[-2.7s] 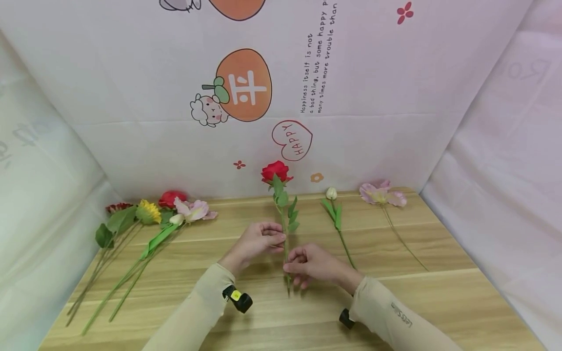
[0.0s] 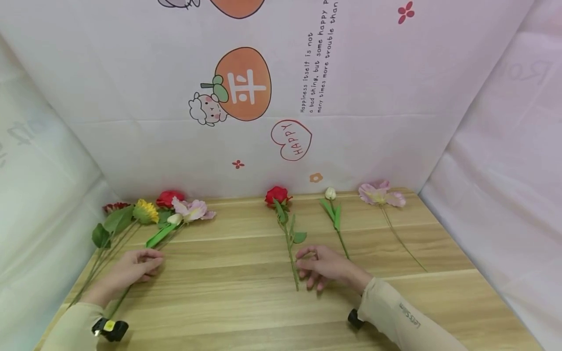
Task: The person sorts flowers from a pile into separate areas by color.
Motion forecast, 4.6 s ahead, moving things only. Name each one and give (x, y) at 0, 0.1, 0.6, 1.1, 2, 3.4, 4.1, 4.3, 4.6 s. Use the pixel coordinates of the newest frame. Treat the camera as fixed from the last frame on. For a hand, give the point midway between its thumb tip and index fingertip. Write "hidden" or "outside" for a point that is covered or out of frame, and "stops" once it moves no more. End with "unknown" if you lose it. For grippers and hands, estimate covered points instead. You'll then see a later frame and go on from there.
yellow flower: (127, 236) (127, 236) (127, 236) (127, 236) (126, 240) (123, 232) (123, 219) (132, 212) (155, 208)
left hand: (168, 258) (164, 257) (141, 252) (122, 253) (116, 262) (118, 252) (124, 240) (136, 233) (160, 226)

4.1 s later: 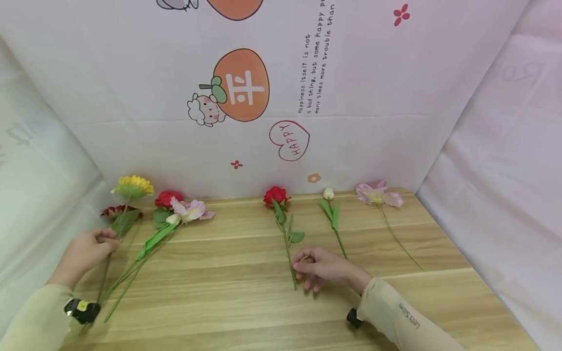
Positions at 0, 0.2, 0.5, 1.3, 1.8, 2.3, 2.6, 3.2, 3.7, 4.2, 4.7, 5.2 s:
yellow flower: (122, 219) (131, 212) (154, 208) (205, 211) (220, 213) (222, 217) (225, 222) (228, 229) (223, 230) (222, 234) stops
left hand: (123, 240) (135, 233) (159, 226) (212, 227) (228, 226) (230, 230) (228, 230) (201, 240) (179, 248) (170, 251) (165, 252) (160, 251)
right hand: (299, 267) (298, 266) (295, 267) (240, 268) (226, 273) (226, 277) (227, 278) (231, 277) (228, 272) (231, 272) (233, 270) (236, 268)

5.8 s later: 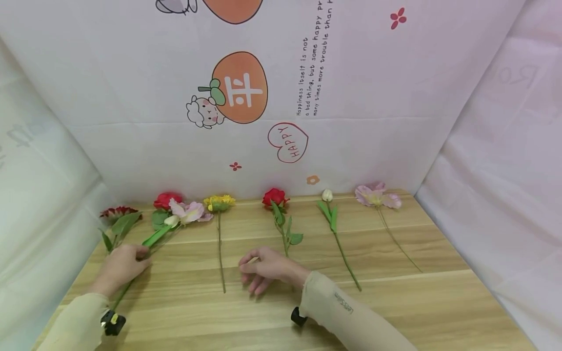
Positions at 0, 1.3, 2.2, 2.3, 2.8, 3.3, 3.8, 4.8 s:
pink flower: (180, 221) (179, 223) (171, 210) (177, 207) (214, 193) (254, 193) (263, 193) (260, 200)
left hand: (154, 256) (152, 259) (165, 243) (171, 239) (216, 226) (258, 221) (268, 215) (269, 218)
right hand: (245, 269) (257, 270) (258, 271) (258, 271) (259, 260) (261, 256) (264, 260) (270, 251)

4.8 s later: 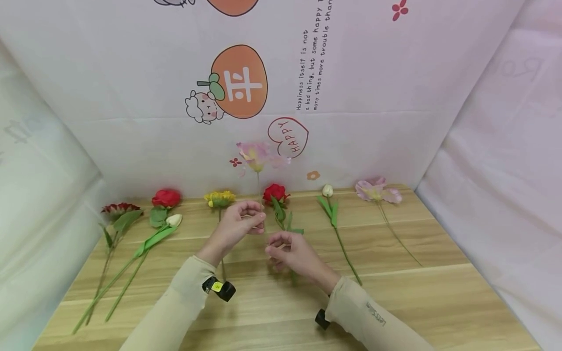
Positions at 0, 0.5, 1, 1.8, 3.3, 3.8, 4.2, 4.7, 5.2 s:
pink flower: (260, 196) (265, 195) (294, 187) (350, 189) (398, 194) (393, 199) stops
left hand: (270, 213) (274, 216) (261, 225) (221, 245) (160, 253) (152, 262) (150, 264) stops
right hand: (271, 247) (277, 246) (302, 236) (352, 232) (398, 228) (398, 231) (399, 232) (403, 234) (403, 235)

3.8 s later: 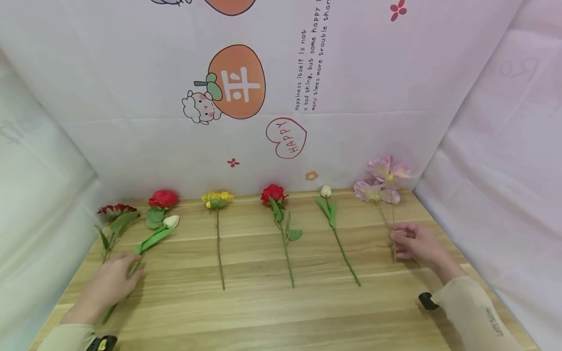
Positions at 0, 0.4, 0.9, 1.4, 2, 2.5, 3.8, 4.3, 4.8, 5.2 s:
white tulip: (140, 250) (140, 250) (140, 250) (140, 250) (140, 250) (140, 250) (139, 256) (145, 247) (184, 226) (216, 214)
left hand: (149, 264) (147, 266) (148, 270) (144, 269) (135, 268) (133, 275) (136, 274) (148, 261) (190, 240) (225, 230)
right hand: (396, 231) (398, 232) (401, 234) (402, 235) (404, 235) (403, 235) (400, 234) (395, 231) (373, 234) (346, 249)

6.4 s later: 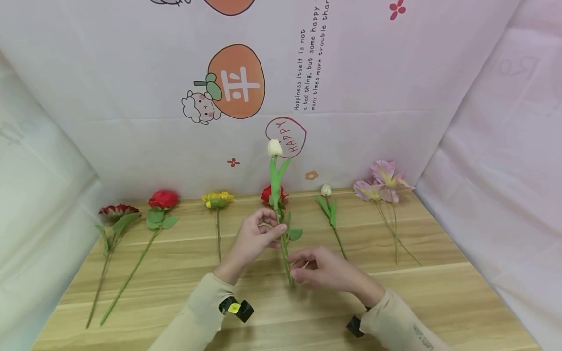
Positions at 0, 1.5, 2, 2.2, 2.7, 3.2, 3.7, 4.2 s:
white tulip: (278, 210) (285, 211) (294, 210) (301, 208) (327, 212) (332, 220) (334, 223) (335, 228)
left hand: (288, 224) (295, 219) (287, 231) (279, 233) (262, 240) (241, 245) (214, 252) (203, 262)
right hand: (295, 267) (299, 264) (310, 260) (321, 254) (342, 250) (352, 251) (357, 253) (356, 256)

